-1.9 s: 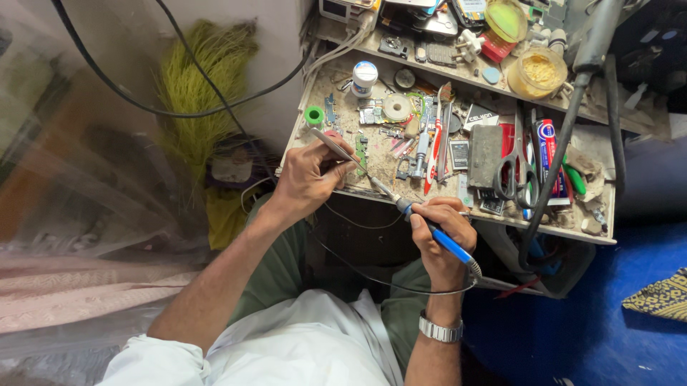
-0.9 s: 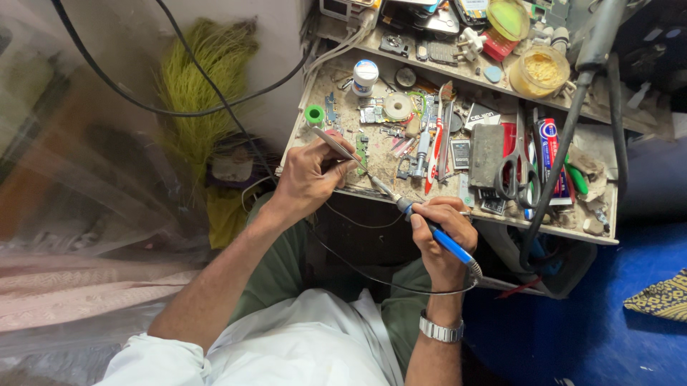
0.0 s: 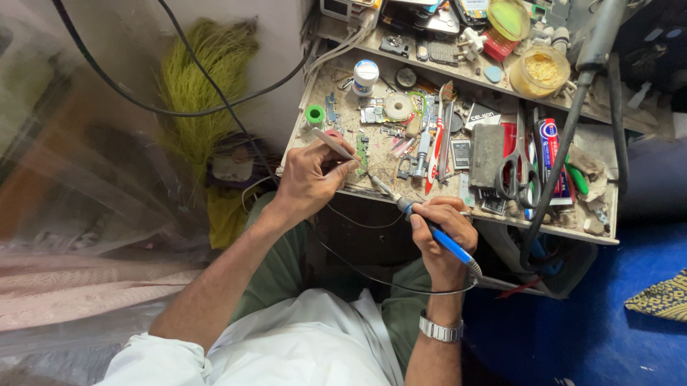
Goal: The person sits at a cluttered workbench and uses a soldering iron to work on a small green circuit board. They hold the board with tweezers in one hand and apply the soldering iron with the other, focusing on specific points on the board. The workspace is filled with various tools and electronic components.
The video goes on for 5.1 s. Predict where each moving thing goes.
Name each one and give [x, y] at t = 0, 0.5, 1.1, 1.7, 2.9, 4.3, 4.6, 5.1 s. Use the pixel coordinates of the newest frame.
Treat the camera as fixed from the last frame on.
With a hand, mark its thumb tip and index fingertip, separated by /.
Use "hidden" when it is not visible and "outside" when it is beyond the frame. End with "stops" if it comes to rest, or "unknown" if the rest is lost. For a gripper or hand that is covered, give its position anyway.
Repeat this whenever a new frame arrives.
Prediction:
blue soldering iron: [428, 227] [428, 228] [426, 228] [428, 229] [426, 229] [447, 215] [442, 214] [440, 216]
metal tweezers: [336, 146] [336, 149] [334, 149] [335, 149] [332, 147] [320, 137] stops
left hand: [356, 164]/[354, 155] [355, 166]/[354, 158] [354, 166]/[352, 158] [354, 167]/[353, 158] [353, 164]/[351, 158] [344, 151]/[342, 144] [342, 152]/[339, 146] [339, 154]/[336, 147]
right hand: [412, 216]/[417, 207] [411, 218]/[416, 210] [410, 218]/[415, 209] [413, 218]/[416, 209] [410, 216]/[415, 208] [437, 201]/[438, 199] [433, 198]/[433, 198] [430, 201]/[431, 200]

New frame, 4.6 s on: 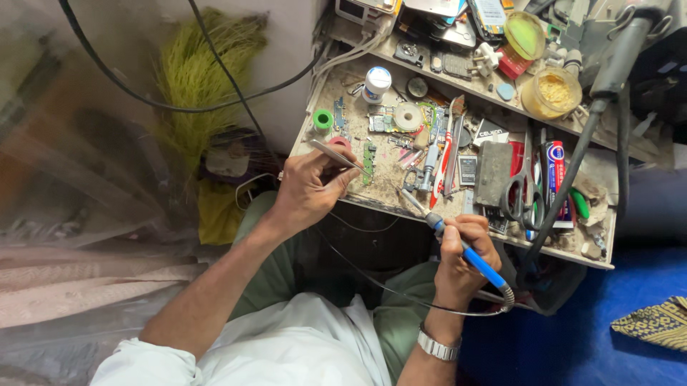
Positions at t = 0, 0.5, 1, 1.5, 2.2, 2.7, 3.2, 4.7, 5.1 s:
blue soldering iron: [457, 244] [455, 247] [452, 246] [444, 246] [428, 242] [425, 244] [433, 250] stops
left hand: [358, 173]/[355, 165] [355, 175]/[353, 167] [354, 176]/[352, 169] [352, 177]/[350, 169] [351, 177]/[347, 170] [349, 178]/[345, 169] [353, 183]/[352, 170] stops
right hand: [449, 227]/[448, 226] [446, 230]/[447, 228] [443, 228]/[444, 227] [435, 230]/[436, 227] [415, 229]/[418, 222] [411, 231]/[414, 223] [419, 235]/[421, 227] [414, 240]/[417, 231] [417, 245]/[420, 235]

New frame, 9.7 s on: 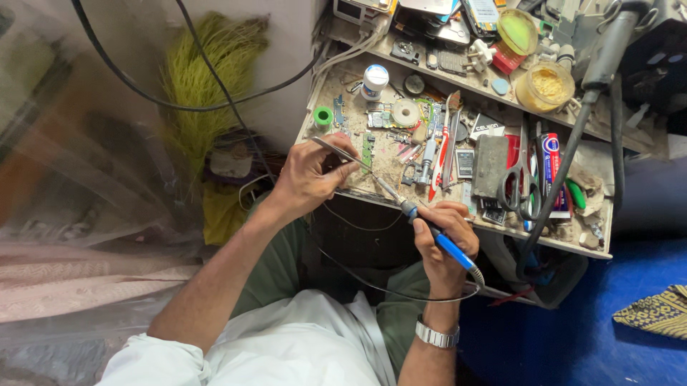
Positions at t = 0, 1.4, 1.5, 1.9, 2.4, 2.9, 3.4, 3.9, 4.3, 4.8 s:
blue soldering iron: [429, 231] [428, 231] [426, 232] [422, 232] [405, 243] stops
right hand: [417, 221]/[422, 210] [413, 222]/[418, 211] [411, 222]/[417, 210] [408, 221]/[413, 211] [393, 230]/[398, 227] stops

